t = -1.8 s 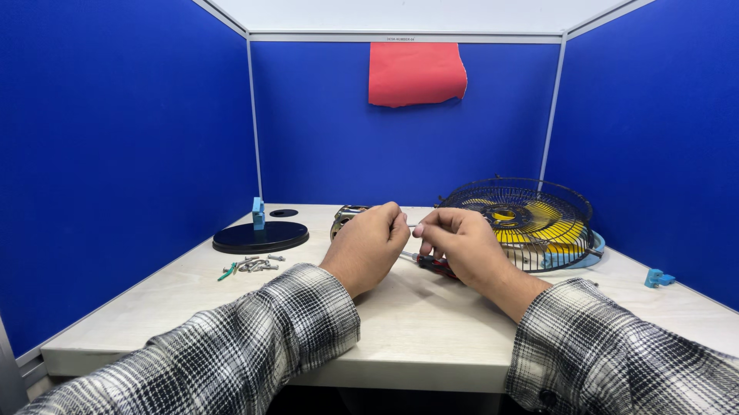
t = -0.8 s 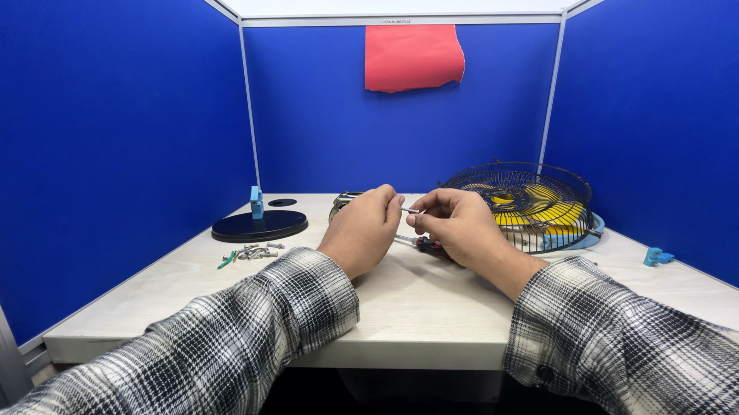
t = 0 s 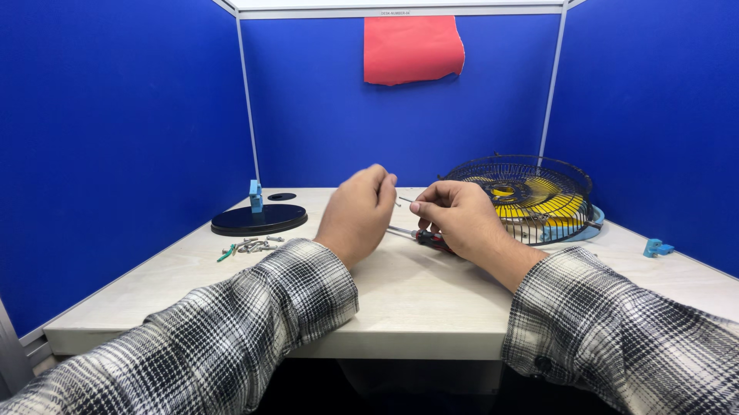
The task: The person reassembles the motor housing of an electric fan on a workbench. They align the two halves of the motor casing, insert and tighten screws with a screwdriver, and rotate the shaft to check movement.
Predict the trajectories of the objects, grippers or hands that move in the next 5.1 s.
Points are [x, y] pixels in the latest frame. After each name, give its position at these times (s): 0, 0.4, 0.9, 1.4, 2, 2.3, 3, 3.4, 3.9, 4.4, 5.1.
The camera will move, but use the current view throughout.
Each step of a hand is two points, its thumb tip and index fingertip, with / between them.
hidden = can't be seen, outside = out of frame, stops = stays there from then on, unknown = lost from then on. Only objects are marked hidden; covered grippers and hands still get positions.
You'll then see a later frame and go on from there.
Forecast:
brass-colored metal fan motor: [355, 208] [359, 212] [368, 218] [373, 221] [376, 224] [380, 225] [376, 223] [371, 225] [367, 222] [391, 222] [391, 223]
long thin silver bolt: [406, 201] [405, 210] [398, 203] [388, 200] [393, 198] [398, 198] hidden hidden hidden hidden hidden
left hand: [392, 176]/[382, 194] [323, 164]/[327, 183] [332, 160]/[339, 178] [347, 174]/[357, 190] [354, 173]/[364, 190] [361, 171]/[366, 189] [359, 176]/[366, 184] [352, 183]/[358, 195] [351, 191]/[357, 198] [338, 201]/[340, 205] [360, 170]/[371, 188]
right hand: [411, 205]/[415, 211] [409, 212]/[414, 224] [401, 205]/[408, 214] [395, 203]/[403, 207] [398, 200]/[394, 197] [404, 198]/[403, 203] [370, 227]/[399, 203] [377, 235]/[390, 200] [378, 246]/[385, 195] [399, 224]/[400, 198] [395, 225]/[403, 200]

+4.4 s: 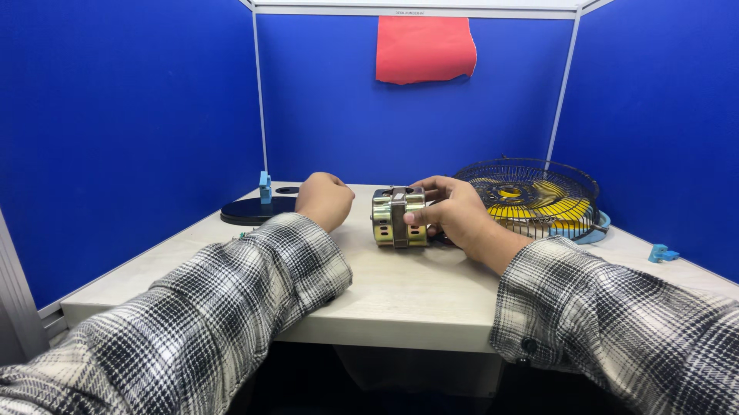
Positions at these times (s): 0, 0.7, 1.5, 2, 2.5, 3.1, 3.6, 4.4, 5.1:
brass-colored metal fan motor: [400, 217] [399, 217] [363, 214] [369, 220] [371, 220] [384, 221] stops
small metal nut: hidden hidden [404, 228] [406, 234] [409, 214] [413, 189] [411, 196] stops
left hand: [348, 195]/[349, 199] [371, 164]/[381, 183] [369, 176]/[376, 185] [376, 197]/[382, 191] [376, 203]/[383, 191] [392, 202]/[400, 190] stops
right hand: [407, 219]/[409, 193] [404, 218]/[412, 195] [434, 220]/[425, 215] [411, 234]/[406, 232] [415, 236]/[413, 233] [414, 191]/[423, 177] [414, 203]/[413, 183] [413, 206]/[412, 198] [413, 202]/[415, 200]

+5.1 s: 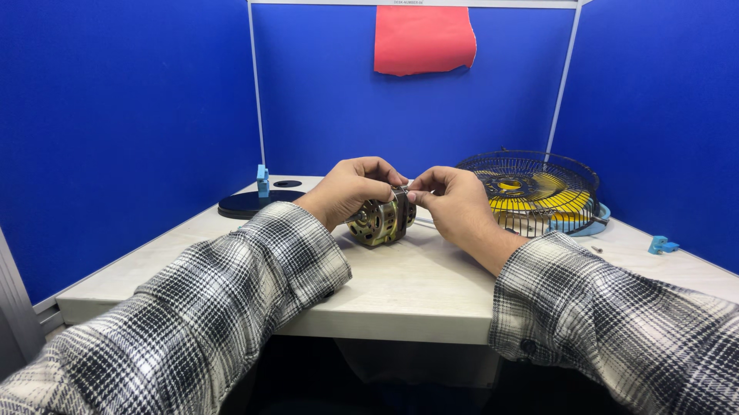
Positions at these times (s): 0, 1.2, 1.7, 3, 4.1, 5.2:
right hand: [412, 197]/[414, 195] [410, 189]/[413, 192] [407, 191]/[410, 196] [410, 180]/[412, 195] [410, 185]/[414, 196] [411, 195]/[413, 195]

